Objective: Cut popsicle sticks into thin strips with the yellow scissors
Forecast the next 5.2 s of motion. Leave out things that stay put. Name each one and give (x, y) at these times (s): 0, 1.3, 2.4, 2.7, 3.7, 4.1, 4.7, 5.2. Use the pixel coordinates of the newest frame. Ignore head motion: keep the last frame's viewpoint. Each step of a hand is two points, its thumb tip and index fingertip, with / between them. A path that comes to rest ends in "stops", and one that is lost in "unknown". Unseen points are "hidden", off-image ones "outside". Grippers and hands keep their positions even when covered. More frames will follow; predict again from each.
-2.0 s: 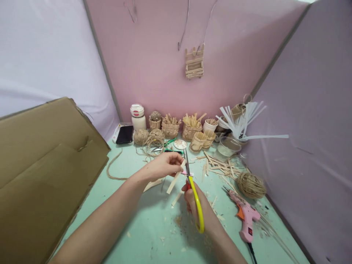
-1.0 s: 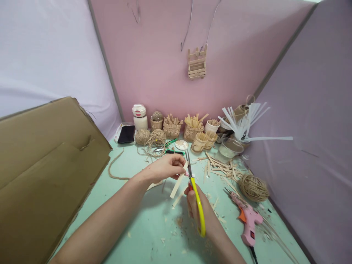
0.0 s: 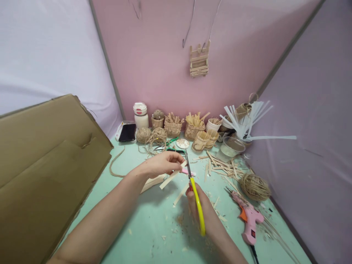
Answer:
single popsicle stick: (171, 177) (175, 164) (183, 178) (183, 178) (182, 179) (180, 180) (168, 175) (169, 166)
left hand: (184, 170)/(186, 167) (187, 157)/(185, 164) (191, 166)/(186, 167) (190, 166)/(186, 167) (192, 168)/(186, 168) (190, 167)/(186, 167) (182, 167)/(182, 169) (177, 165)/(179, 168)

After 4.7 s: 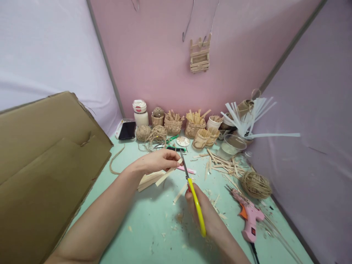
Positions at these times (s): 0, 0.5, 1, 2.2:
single popsicle stick: (168, 173) (168, 164) (163, 164) hidden
left hand: (182, 166)/(182, 167) (176, 163)/(179, 166) (169, 164)/(167, 169) (155, 174)/(156, 174)
right hand: (185, 190)/(188, 200) (184, 192)/(188, 201) (182, 193)/(189, 201) (190, 184)/(193, 195)

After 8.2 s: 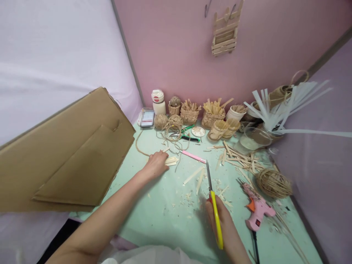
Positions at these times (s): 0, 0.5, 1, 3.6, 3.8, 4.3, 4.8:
yellow and red scissors: (212, 194) (210, 193) (213, 193) (187, 192) (186, 197) (192, 204) (192, 204)
bundle of popsicle sticks: (168, 161) (167, 164) (167, 161) (156, 184) (157, 190) (161, 198) (159, 197)
left hand: (168, 168)/(169, 160) (166, 166)/(168, 166) (171, 163)/(171, 161) (161, 182)/(164, 182) (162, 191)/(165, 189) (167, 202)/(166, 197) (167, 202)/(168, 193)
right hand: (206, 199)/(208, 208) (204, 200)/(207, 209) (206, 197)/(209, 205) (194, 208)/(191, 195) (188, 210)/(187, 196) (156, 203)/(160, 186) (154, 199)/(156, 193)

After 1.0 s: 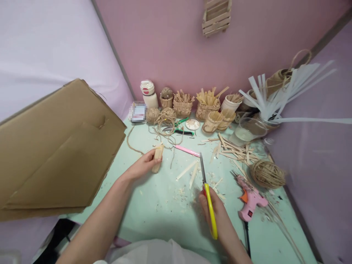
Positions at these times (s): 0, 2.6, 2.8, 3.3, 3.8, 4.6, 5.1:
yellow and red scissors: (206, 187) (180, 189) (176, 197) (182, 206) stops
bundle of popsicle sticks: (158, 158) (146, 182) (147, 189) (151, 197) (150, 196) (148, 197) (145, 199)
left hand: (162, 159)/(162, 158) (151, 180)/(155, 179) (152, 189)/(155, 187) (157, 200)/(157, 195) (158, 200)/(158, 191) (159, 199)/(158, 189) (155, 202)/(154, 201)
right hand: (198, 193)/(201, 200) (187, 203)/(184, 190) (180, 207)/(179, 193) (145, 202)/(149, 184) (143, 198)/(146, 191) (142, 204)/(141, 198) (140, 203)/(137, 194)

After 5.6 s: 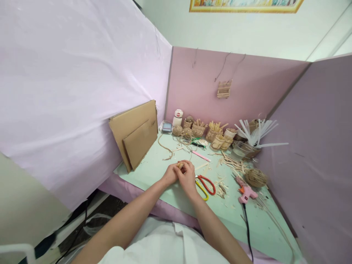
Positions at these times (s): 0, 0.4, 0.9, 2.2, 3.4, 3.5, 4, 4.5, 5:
left hand: (187, 169)/(184, 171) (186, 168)/(183, 171) (183, 173)/(186, 171) (176, 166)/(179, 169) (178, 172)/(179, 173) stops

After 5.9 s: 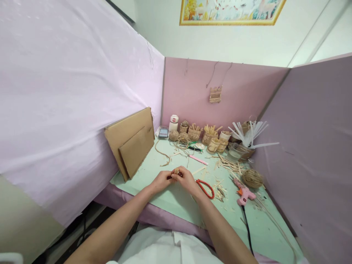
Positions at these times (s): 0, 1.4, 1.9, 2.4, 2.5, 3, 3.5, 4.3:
left hand: (175, 179)/(175, 181) (175, 180)/(175, 182) (175, 180)/(175, 181) (175, 179)/(177, 179) (175, 179)/(176, 180) (175, 179)/(178, 179) (177, 179)/(178, 178) (178, 175)/(178, 172)
right hand: (172, 173)/(173, 174) (173, 172)/(173, 172) (174, 173)/(174, 174) (174, 173)/(174, 174) (174, 173)/(173, 171) (176, 177)/(176, 164) (178, 175)/(177, 166) (179, 174)/(179, 169)

